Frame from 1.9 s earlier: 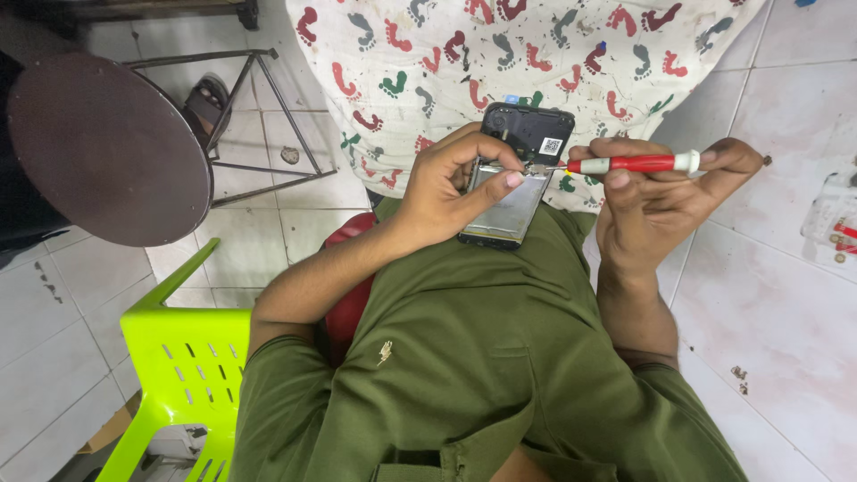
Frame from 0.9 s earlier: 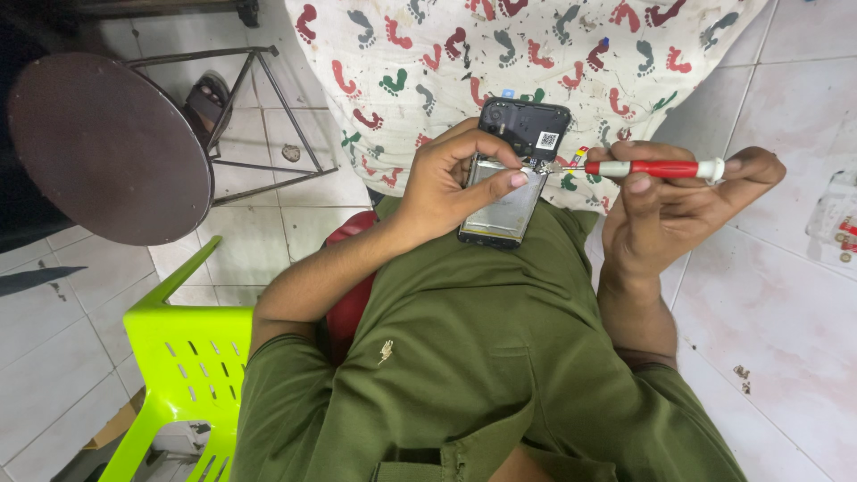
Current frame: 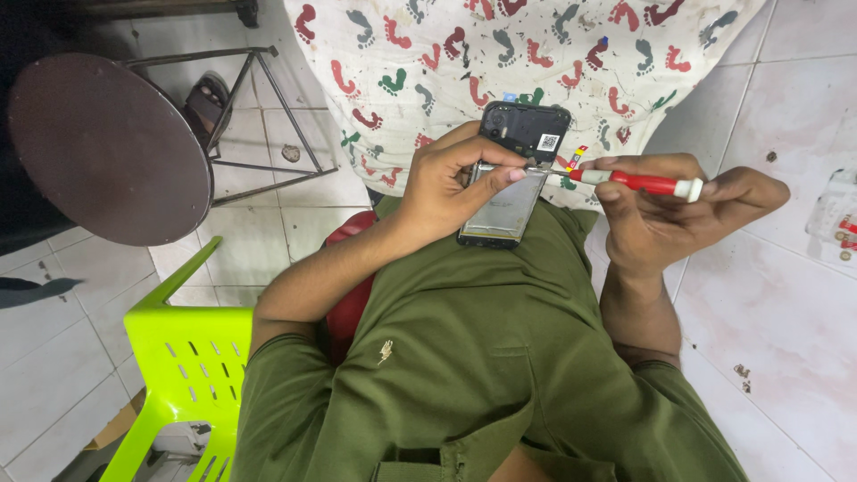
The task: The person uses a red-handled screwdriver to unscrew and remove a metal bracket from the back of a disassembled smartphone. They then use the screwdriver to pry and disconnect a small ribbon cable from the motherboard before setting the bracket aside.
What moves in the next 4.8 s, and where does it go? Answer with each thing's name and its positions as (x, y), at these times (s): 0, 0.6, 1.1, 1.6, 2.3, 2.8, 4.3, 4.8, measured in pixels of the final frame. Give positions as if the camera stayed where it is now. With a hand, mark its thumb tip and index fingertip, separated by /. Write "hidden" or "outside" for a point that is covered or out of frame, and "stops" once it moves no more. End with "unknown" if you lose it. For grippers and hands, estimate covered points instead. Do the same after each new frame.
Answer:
red-handled screwdriver: (623, 179) (609, 203) (601, 207) (599, 192) (610, 186) (607, 184) (638, 140) (642, 153)
black bracket with QR sticker: (526, 131) (529, 137) (534, 141) (538, 140) (538, 143) (540, 143) (546, 144) (548, 140)
left hand: (515, 172)/(518, 160) (511, 164)/(503, 105) (516, 171)/(504, 119) (494, 163)/(510, 110) (493, 162)/(510, 113) (496, 161)/(514, 109) (507, 150)/(523, 103) (501, 146)/(520, 104)
right hand: (607, 180)/(703, 185) (598, 197)/(603, 167) (586, 204)/(594, 176) (563, 182)/(653, 168) (559, 168)/(635, 167) (567, 163)/(673, 205) (640, 139)/(737, 118) (635, 154)/(738, 146)

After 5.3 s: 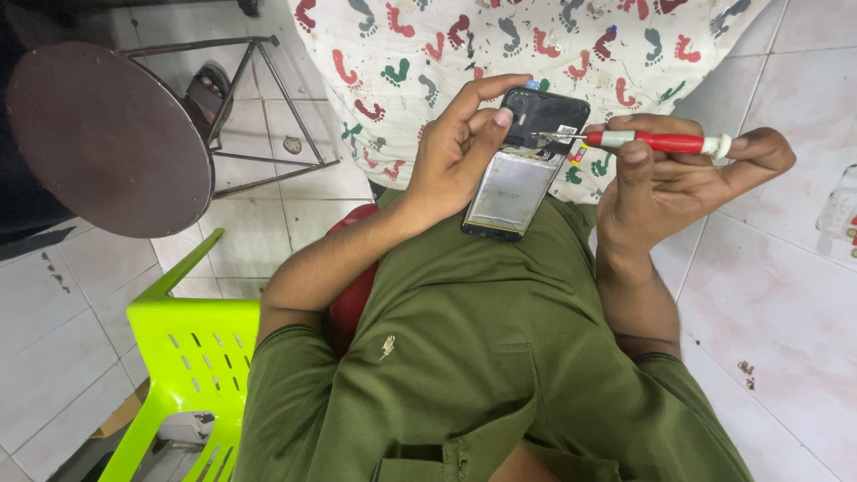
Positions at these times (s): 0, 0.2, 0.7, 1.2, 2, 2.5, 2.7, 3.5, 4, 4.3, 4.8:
red-handled screwdriver: (640, 141) (647, 141) (625, 164) (597, 158) (623, 114) (620, 102) (615, 110) (617, 81) (619, 45) (639, 130) (625, 142)
left hand: (505, 114)/(525, 74) (512, 128)/(524, 85) (518, 141)/(529, 83) (517, 134)/(525, 78) (520, 138)/(525, 71) (526, 139)/(529, 63) (527, 144)/(528, 64) (525, 142)/(525, 69) (526, 147)/(532, 75) (517, 147)/(524, 67) (519, 147)/(525, 67)
right hand: (632, 136)/(716, 148) (626, 138)/(713, 156) (603, 155)/(681, 192) (562, 149)/(627, 125) (601, 124)/(717, 140) (585, 114)/(715, 122) (585, 121)/(706, 125) (574, 99)/(710, 86) (621, 48)/outside (633, 129)/(738, 116) (607, 145)/(694, 144)

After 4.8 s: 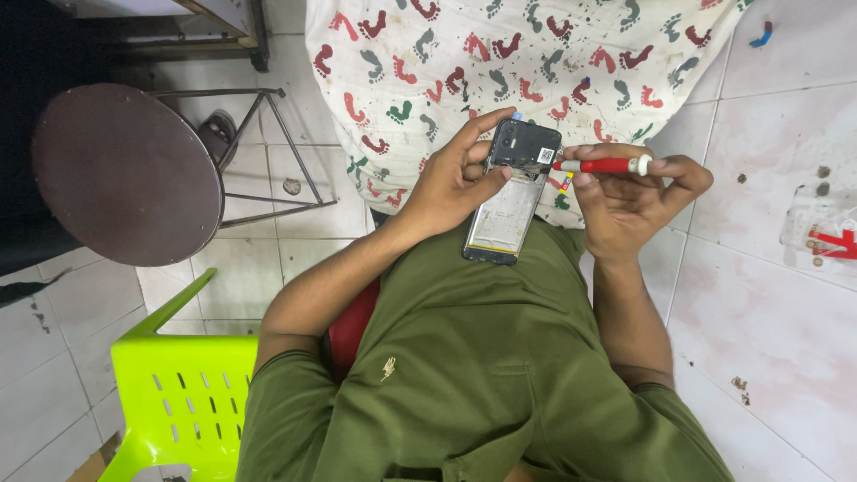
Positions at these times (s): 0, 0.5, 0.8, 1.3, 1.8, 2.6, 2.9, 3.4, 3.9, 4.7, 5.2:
red-handled screwdriver: (596, 166) (567, 195) (573, 174) (572, 171) (572, 171) (576, 169) (573, 185) (572, 175) (596, 141) (591, 164) (598, 161)
black bracket with QR sticker: (526, 145) (528, 145) (523, 141) (524, 144) (526, 145) (526, 146) (527, 148) (527, 147) (528, 148) (530, 150) (537, 159)
right hand: (581, 169)/(651, 165) (535, 191)/(612, 206) (553, 176)/(634, 182) (549, 182)/(637, 183) (554, 188)/(638, 178) (553, 170)/(639, 167) (555, 184)/(628, 185) (558, 181)/(630, 168) (589, 138)/(652, 122) (592, 168)/(582, 145) (547, 183)/(581, 155)

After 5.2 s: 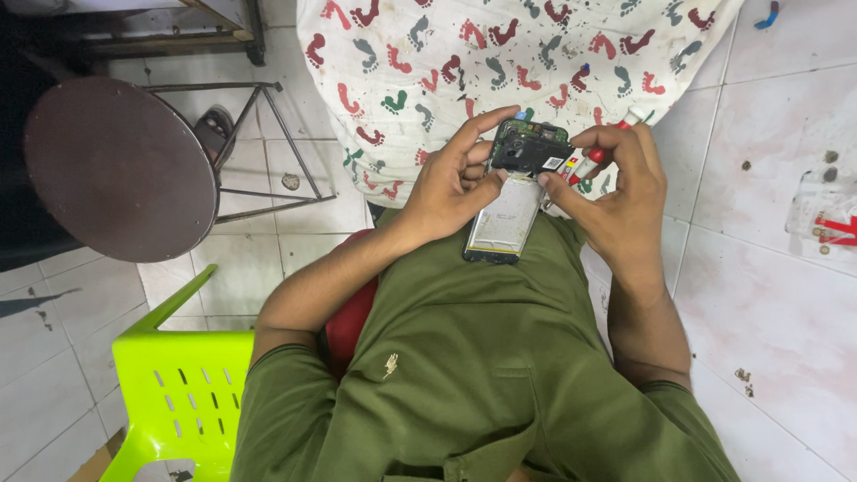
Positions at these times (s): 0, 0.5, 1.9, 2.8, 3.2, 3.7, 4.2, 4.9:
disassembled smartphone: (514, 191) (512, 186) (510, 193) (508, 190) (511, 191) (515, 204) (524, 205) (529, 207)
red-handled screwdriver: (599, 155) (654, 170) (542, 118) (559, 136) (573, 139) (568, 145) (577, 167) (595, 205)
black bracket with QR sticker: (536, 154) (611, 139) hidden hidden hidden hidden (567, 137) (567, 137)
left hand: (499, 180)/(513, 108) (494, 177)/(506, 102) (500, 184)/(510, 112) (500, 184)/(507, 105) (500, 193)/(503, 111) (506, 187)/(516, 144) (511, 203)/(518, 169) (509, 209)/(523, 175)
right hand: (546, 178)/(581, 149) (627, 161)/(656, 160) (539, 139)/(518, 132) (526, 142)/(533, 138) (526, 145)/(558, 152) (530, 181)/(534, 146) (537, 203)/(542, 162) (527, 219)/(548, 206)

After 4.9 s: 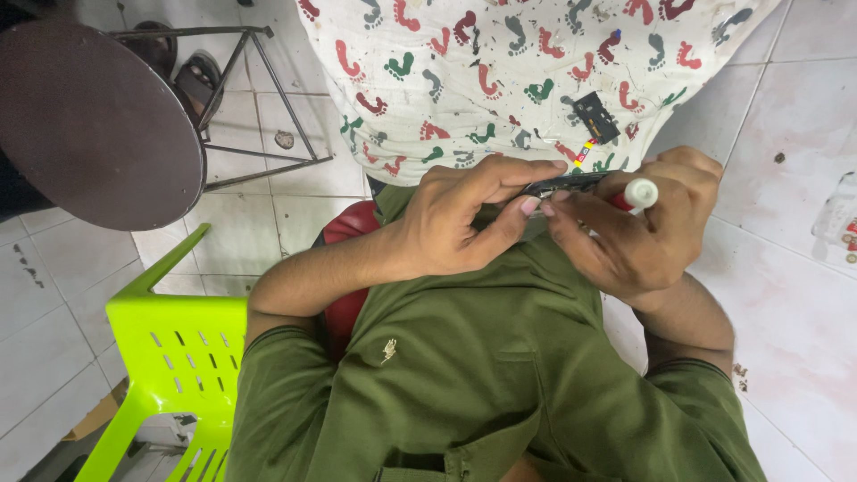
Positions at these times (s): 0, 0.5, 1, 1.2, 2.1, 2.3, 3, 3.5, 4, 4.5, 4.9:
disassembled smartphone: (549, 198) (551, 200) (555, 198) (555, 196) (545, 188) (543, 187) (539, 187) (533, 176) (535, 179) stops
red-handled screwdriver: (625, 199) (626, 195) (618, 210) (616, 223) (600, 205) (611, 166) (608, 153) (605, 130) (589, 148) (615, 140) (610, 138)
left hand: (526, 199)/(546, 163) (525, 203)/(543, 167) (529, 201)/(550, 166) (527, 202)/(544, 174) (520, 186)/(541, 144) (524, 180)/(538, 130) (522, 180)/(535, 123) (518, 143)/(533, 100) (525, 155)/(545, 102) (524, 152)/(539, 104) (527, 157)/(536, 111)
right hand: (545, 209)/(571, 197) (547, 206)/(573, 201) (549, 215)/(571, 201) (558, 218)/(567, 206) (545, 198)/(556, 171) (547, 173)/(563, 160) (540, 168)/(556, 154) (546, 147)/(558, 134) (548, 150)/(540, 139) (556, 153)/(574, 138) (544, 148)/(561, 141)

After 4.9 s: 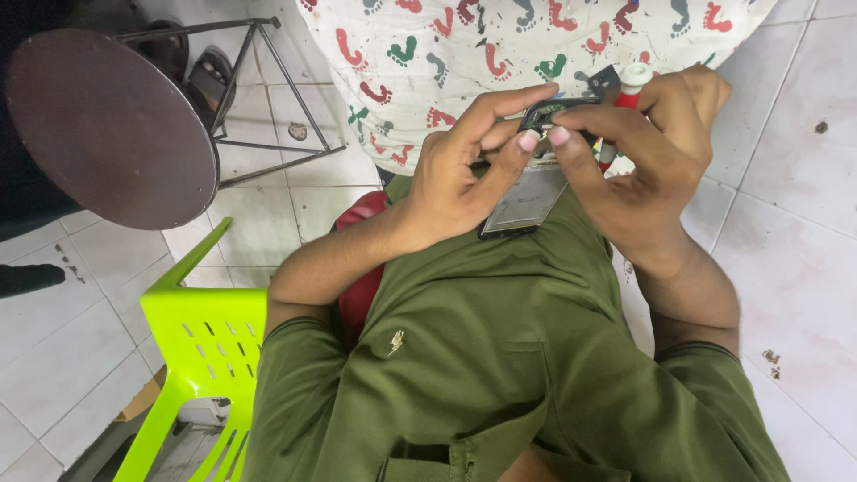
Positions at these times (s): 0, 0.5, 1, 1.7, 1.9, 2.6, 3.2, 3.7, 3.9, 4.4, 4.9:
red-handled screwdriver: (621, 115) (628, 113) (627, 105) (633, 121) (648, 133) (629, 154) (611, 167) (605, 166) (597, 171) (611, 135) (607, 124)
left hand: (529, 140)/(539, 89) (528, 146)/(537, 105) (529, 152)/(541, 105) (529, 165)/(546, 124) (529, 162)/(543, 121) (527, 169)/(545, 126) (527, 159)/(537, 121) (521, 163)/(537, 124) (517, 164)/(535, 117) (516, 151)/(533, 106) (515, 137)/(529, 89)
right hand: (549, 129)/(567, 120) (553, 136)/(581, 121) (551, 134)/(579, 102) (555, 162)/(581, 126) (551, 163)/(576, 148) (552, 176)/(565, 162) (551, 172)/(553, 159) (545, 172)/(549, 161) (544, 165)/(541, 159) (545, 156)/(556, 137) (540, 138)/(551, 121)

